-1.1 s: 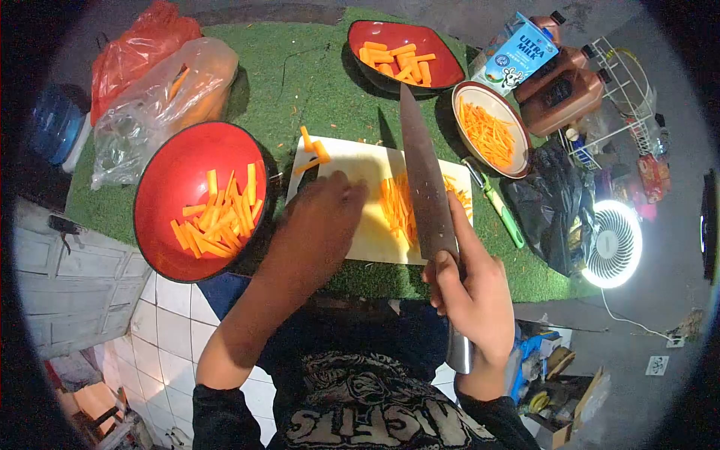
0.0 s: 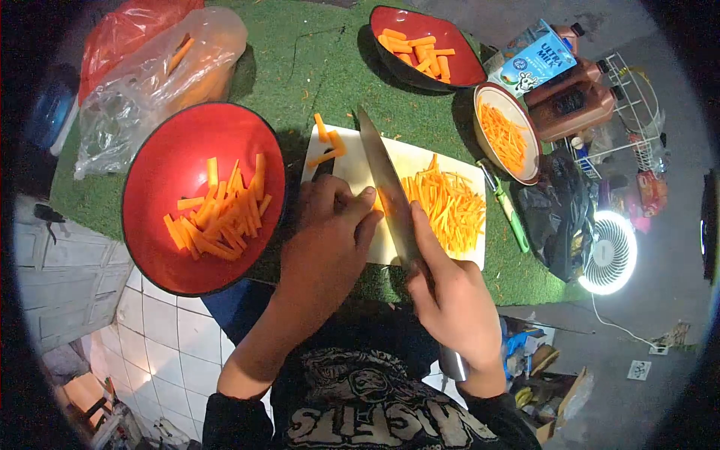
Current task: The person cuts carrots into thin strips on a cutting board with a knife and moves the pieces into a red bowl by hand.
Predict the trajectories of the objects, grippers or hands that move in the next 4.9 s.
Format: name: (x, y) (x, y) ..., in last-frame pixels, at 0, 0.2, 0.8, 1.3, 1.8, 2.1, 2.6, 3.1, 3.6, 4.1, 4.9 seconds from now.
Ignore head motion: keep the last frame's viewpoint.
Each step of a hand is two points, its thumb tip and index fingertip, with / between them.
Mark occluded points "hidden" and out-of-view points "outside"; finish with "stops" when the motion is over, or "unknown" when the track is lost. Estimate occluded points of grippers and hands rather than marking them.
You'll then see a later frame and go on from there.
large kitchen knife: (396, 214) (398, 210) (395, 207) (392, 210) (387, 194) (386, 184) (390, 198) (380, 178) (446, 211) (442, 211) (453, 203)
left hand: (374, 221)/(367, 197) (375, 217)/(367, 194) (372, 217)/(367, 200) (371, 216)/(368, 198) (370, 222)/(369, 197) (370, 220)/(368, 198) (371, 215)/(368, 202) (366, 214)/(364, 204) (390, 217)/(392, 193) (420, 228)/(445, 197) (400, 209)/(447, 156)
right hand: (418, 276)/(416, 207) (419, 276)/(419, 205) (421, 284)/(419, 213) (416, 303)/(412, 221) (409, 260)/(408, 181) (397, 256)/(402, 186) (406, 261)/(408, 183) (389, 242)/(395, 172) (441, 263)/(457, 205) (438, 293)/(443, 251) (448, 279)/(460, 234)

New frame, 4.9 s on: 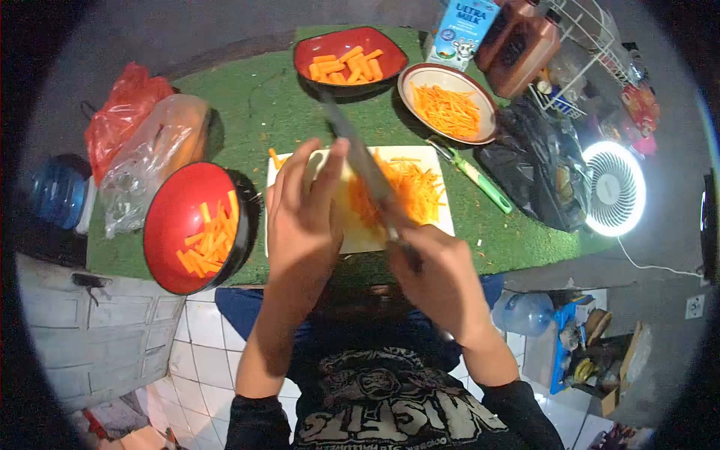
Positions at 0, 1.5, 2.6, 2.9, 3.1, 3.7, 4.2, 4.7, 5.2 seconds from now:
large kitchen knife: (374, 182) (392, 194) (343, 184) (335, 192) (329, 186) (333, 192) (337, 190) (325, 179) (332, 194)
left hand: (331, 201)/(343, 145) (328, 221)/(325, 203) stops
right hand: (396, 252)/(386, 207) (416, 252)/(411, 195) (359, 230)/(353, 170) (357, 243)/(348, 182) (349, 238)/(338, 177) (356, 233)/(344, 180) (351, 228)/(357, 177) (336, 210)/(330, 162) (351, 241)/(346, 187)

